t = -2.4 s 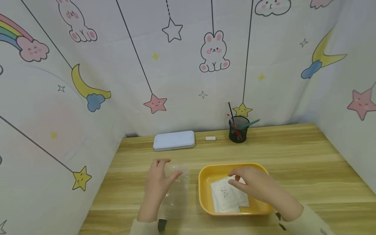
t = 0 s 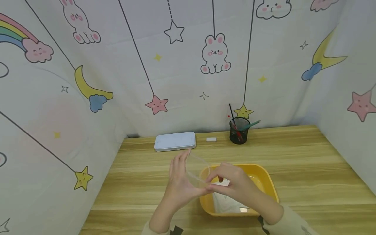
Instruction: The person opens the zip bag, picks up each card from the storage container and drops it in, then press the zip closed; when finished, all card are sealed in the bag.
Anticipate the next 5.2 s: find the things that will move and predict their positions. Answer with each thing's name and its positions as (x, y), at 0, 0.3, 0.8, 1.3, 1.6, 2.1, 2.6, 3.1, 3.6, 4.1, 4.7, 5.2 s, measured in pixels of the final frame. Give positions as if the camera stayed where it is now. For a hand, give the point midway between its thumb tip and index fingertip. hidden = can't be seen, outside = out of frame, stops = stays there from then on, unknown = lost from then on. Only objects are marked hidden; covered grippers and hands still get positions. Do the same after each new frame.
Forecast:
clear plastic zip bag: (192, 176) (189, 174) (184, 173) (182, 174) (182, 177) stops
white butterfly card: (225, 198) (225, 198) (225, 198) (225, 198) (225, 198) (224, 195) (224, 195) (222, 192) (225, 186) (221, 166) (213, 156) (207, 163)
right hand: (204, 184) (203, 183) (210, 167) (223, 184) (224, 185) (222, 186) (222, 184) (224, 179) (226, 174) (231, 163) (226, 157) (220, 163)

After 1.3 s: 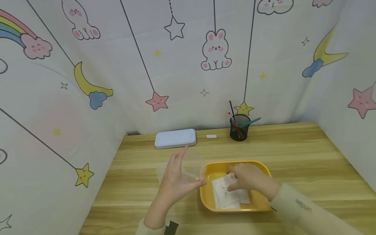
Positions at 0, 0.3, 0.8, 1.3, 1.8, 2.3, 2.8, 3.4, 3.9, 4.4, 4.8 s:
white butterfly card: (225, 191) (225, 191) (224, 191) (224, 191) (223, 188) (226, 182) (222, 163) (215, 153) (208, 160) (203, 166) (200, 169)
left hand: (194, 163) (194, 164) (193, 165) (193, 165) (192, 165) (192, 165) (192, 165) (194, 162) (197, 162) (201, 164) (201, 165)
right hand: (223, 181) (225, 182) (222, 183) (222, 181) (225, 176) (227, 171) (232, 160) (227, 154) (221, 160) (212, 165) (205, 170)

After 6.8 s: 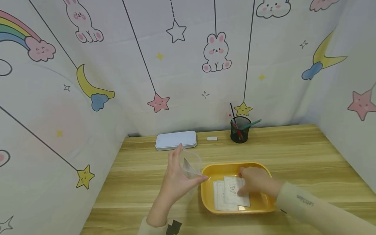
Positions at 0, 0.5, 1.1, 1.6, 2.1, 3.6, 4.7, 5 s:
white butterfly card: (236, 191) (234, 192) (232, 191) (231, 185) (228, 175) (212, 154) (205, 164) (204, 166)
left hand: (191, 158) (192, 160) (193, 160) (194, 161) (194, 162) (197, 162) (203, 163) (204, 164)
right hand: (235, 184) (235, 185) (235, 181) (237, 177) (237, 171) (225, 159) (212, 168) (208, 172)

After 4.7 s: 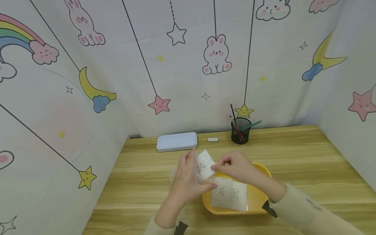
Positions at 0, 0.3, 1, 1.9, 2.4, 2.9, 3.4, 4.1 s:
white butterfly card: (204, 165) (202, 167) (200, 176) hidden hidden hidden hidden hidden
white butterfly card: (222, 192) (222, 192) (222, 192) (222, 192) (222, 192) (221, 192) (222, 191) (225, 182)
right hand: (212, 169) (208, 173) (204, 175) (230, 180) (229, 183) (226, 185) (229, 184) (232, 180)

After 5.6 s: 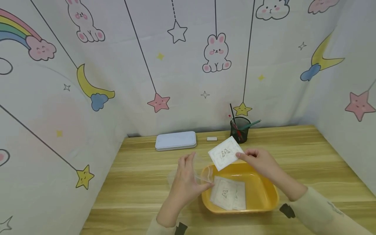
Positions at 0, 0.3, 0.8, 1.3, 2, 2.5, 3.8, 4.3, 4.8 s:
clear plastic zip bag: (192, 177) (192, 177) (191, 177) (191, 178) (194, 178) (194, 177) (192, 179) (194, 185) (195, 186)
white butterfly card: (226, 153) (224, 152) (214, 160) (211, 162) (205, 170) hidden hidden hidden hidden
left hand: (200, 167) (200, 166) (200, 165) (201, 166) (207, 167) (206, 167) (201, 168) (204, 173) (205, 175)
right hand: (236, 158) (234, 157) (225, 165) (220, 168) (205, 176) (206, 174) (232, 187) (231, 188) (233, 181)

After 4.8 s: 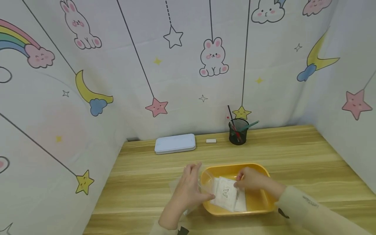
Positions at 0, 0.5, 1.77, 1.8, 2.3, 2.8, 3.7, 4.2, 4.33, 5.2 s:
white butterfly card: (226, 193) (225, 176) (213, 168) (213, 168) (208, 172) (205, 176) hidden hidden hidden hidden
right hand: (232, 183) (235, 173) (223, 172) (222, 172) (215, 175) (209, 178) (208, 175) (228, 173) (233, 180) (236, 188)

